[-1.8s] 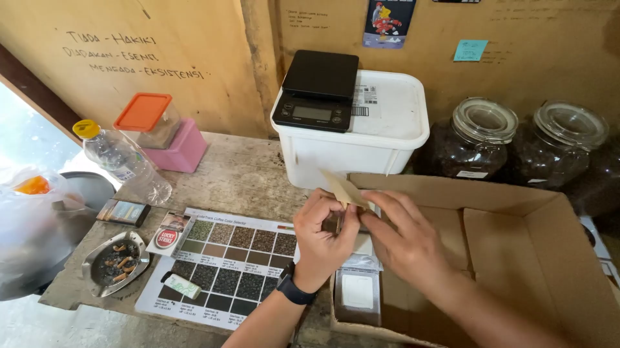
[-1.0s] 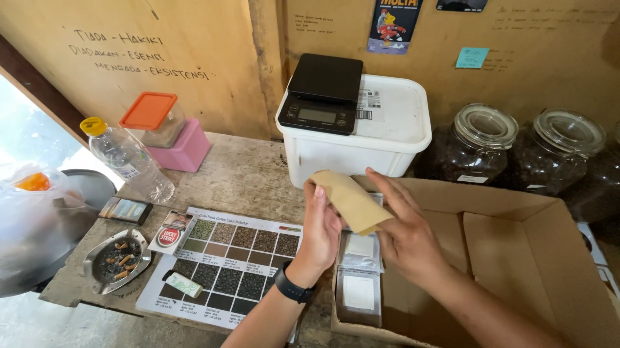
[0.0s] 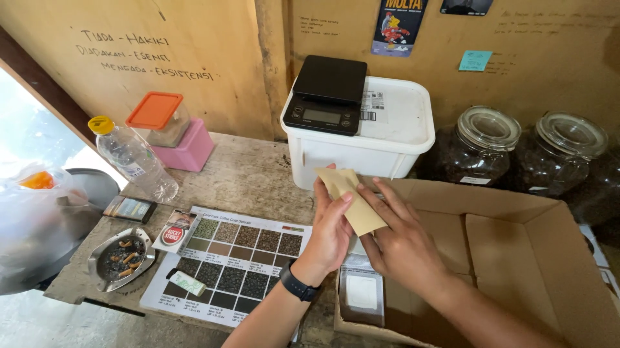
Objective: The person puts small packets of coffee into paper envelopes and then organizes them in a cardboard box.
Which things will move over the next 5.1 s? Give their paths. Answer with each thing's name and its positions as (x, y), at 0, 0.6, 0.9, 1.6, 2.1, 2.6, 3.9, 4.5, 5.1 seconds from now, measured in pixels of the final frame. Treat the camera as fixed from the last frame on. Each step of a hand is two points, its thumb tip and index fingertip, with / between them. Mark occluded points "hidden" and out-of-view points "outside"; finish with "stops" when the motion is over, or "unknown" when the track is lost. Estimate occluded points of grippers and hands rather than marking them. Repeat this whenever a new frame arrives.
brown paper envelope: (351, 200) (338, 195) (325, 190) (320, 187) (300, 183) (315, 189) (329, 196) (342, 201) (341, 193)
white drip coffee packet: hidden hidden (366, 207) (368, 198) (377, 204) (378, 204) (385, 204) (390, 208) (396, 222)
left hand: (349, 194)/(336, 168) (323, 178)/(323, 169) (306, 171)/(312, 170) (300, 169)/(305, 168) (286, 172)/(275, 165) (318, 190)/(280, 168) (344, 208)/(287, 174) (368, 218)/(308, 172) (327, 184)/(311, 158)
right hand: (363, 231)/(358, 205) (356, 232)/(354, 218) (386, 207)/(378, 200) (375, 210)/(377, 202) (400, 200)/(392, 188) (396, 204)/(385, 184) (386, 206)/(384, 181) (383, 205)/(375, 196) (394, 219)/(384, 210)

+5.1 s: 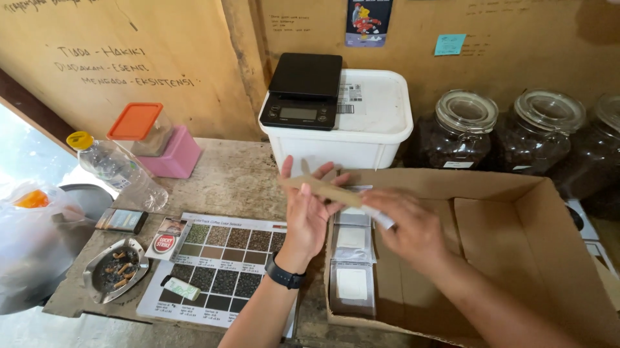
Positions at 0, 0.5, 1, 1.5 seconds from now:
white drip coffee packet: (378, 216) (352, 214) (351, 214) hidden
left hand: (305, 183)/(291, 158) (293, 182)/(301, 160) (296, 182)/(320, 164) (314, 192)/(317, 159)
right hand: (376, 213)/(365, 204) (366, 210)/(359, 214) (363, 210)/(357, 210) (346, 232)/(350, 221)

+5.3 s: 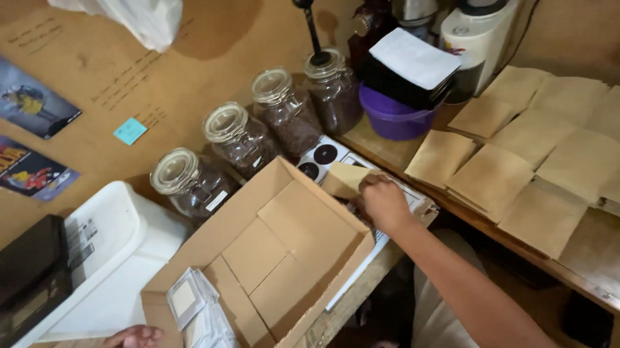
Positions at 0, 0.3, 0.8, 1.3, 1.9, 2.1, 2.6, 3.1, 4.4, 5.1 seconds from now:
brown paper envelope: (351, 177) (350, 175) (346, 156) (196, 300) (161, 311) (144, 330) (135, 347) outside outside outside
left hand: (131, 336)/(150, 334) (137, 335)/(149, 327) (142, 332)/(146, 324) outside/(144, 337) outside/(126, 340) outside outside outside outside outside
right hand: (355, 199)/(369, 193) (377, 195)/(373, 178) (375, 166)/(369, 156) (228, 282)/(222, 284) (196, 303)/(200, 289) (178, 321)/(175, 317) (176, 346)/(177, 336) outside outside outside

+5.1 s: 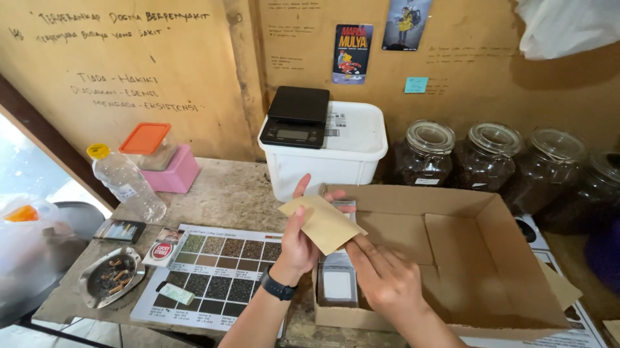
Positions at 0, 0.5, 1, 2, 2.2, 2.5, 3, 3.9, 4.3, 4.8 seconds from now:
brown paper envelope: (324, 222) (316, 217) (315, 223) (315, 206) (308, 202) (301, 197) (301, 198) (308, 202) (319, 208) (324, 210)
white drip coffee packet: (337, 249) (337, 249) (337, 249) (337, 249) (337, 249) (337, 249) (330, 241) (367, 222) (370, 223) (373, 224)
left hand: (302, 209)/(310, 176) (308, 218)/(311, 178) (305, 216)/(304, 171) (307, 204)/(301, 169) (288, 193)/(299, 172) (280, 189)/(292, 172) (279, 189)/(287, 171) (314, 209)/(275, 172) (330, 223)/(287, 177) (333, 224)/(293, 179)
right hand: (360, 251)/(349, 242) (337, 253)/(336, 250) (342, 253)/(334, 257) (339, 256)/(332, 234) (348, 247)/(340, 240) (348, 245)/(343, 236) (342, 243)/(336, 243) (368, 214)/(365, 212) (370, 217)/(371, 201) (370, 217)/(372, 206)

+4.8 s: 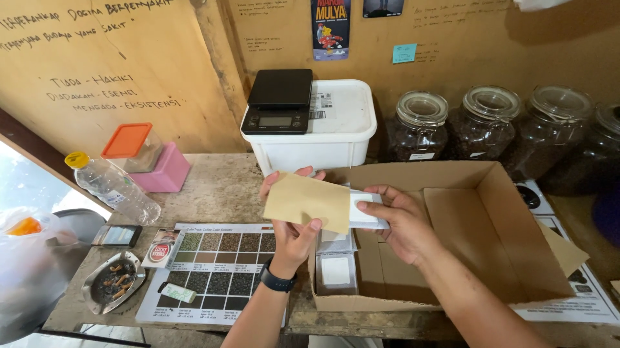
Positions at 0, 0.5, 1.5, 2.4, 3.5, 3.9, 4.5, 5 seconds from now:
brown paper envelope: (307, 203) (314, 204) (300, 202) (301, 207) (326, 205) (346, 222) outside outside
white drip coffee packet: (365, 210) (366, 215) (310, 229) hidden hidden hidden hidden hidden
left hand: (318, 217)/(272, 174) (328, 224)/(283, 171) (300, 199)/(282, 167) (303, 205)/(298, 176) (292, 218)/(312, 174) (330, 228)/(327, 223) outside/(443, 303) outside
right hand: (359, 203)/(363, 191) (355, 210)/(351, 194) (345, 221)/(336, 223) (323, 241)/(326, 225) (346, 224)/(343, 224) (411, 234)/(396, 231) outside outside

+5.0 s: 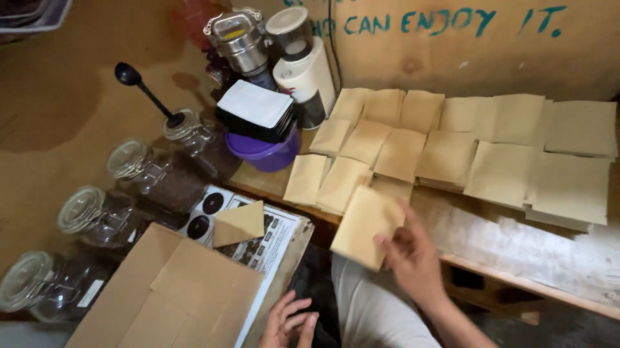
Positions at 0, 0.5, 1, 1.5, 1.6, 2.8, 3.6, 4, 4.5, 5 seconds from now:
brown paper envelope: (368, 227) (388, 202) stops
brown paper envelope: (239, 223) (239, 223) (255, 217) (259, 216) (259, 216) (256, 224) stops
left hand: (313, 316)/(292, 292) (300, 273)/(286, 251) (249, 227)/(250, 209) (257, 235)/(258, 211) (256, 233)/(256, 217) (257, 243)/(256, 203) (253, 242)/(251, 209) (252, 232)/(255, 207) (254, 242)/(255, 208) (244, 232)/(251, 218)
right hand: (380, 238)/(400, 200) (400, 212)/(396, 203) (371, 231)/(385, 198) (377, 224)/(389, 198) stops

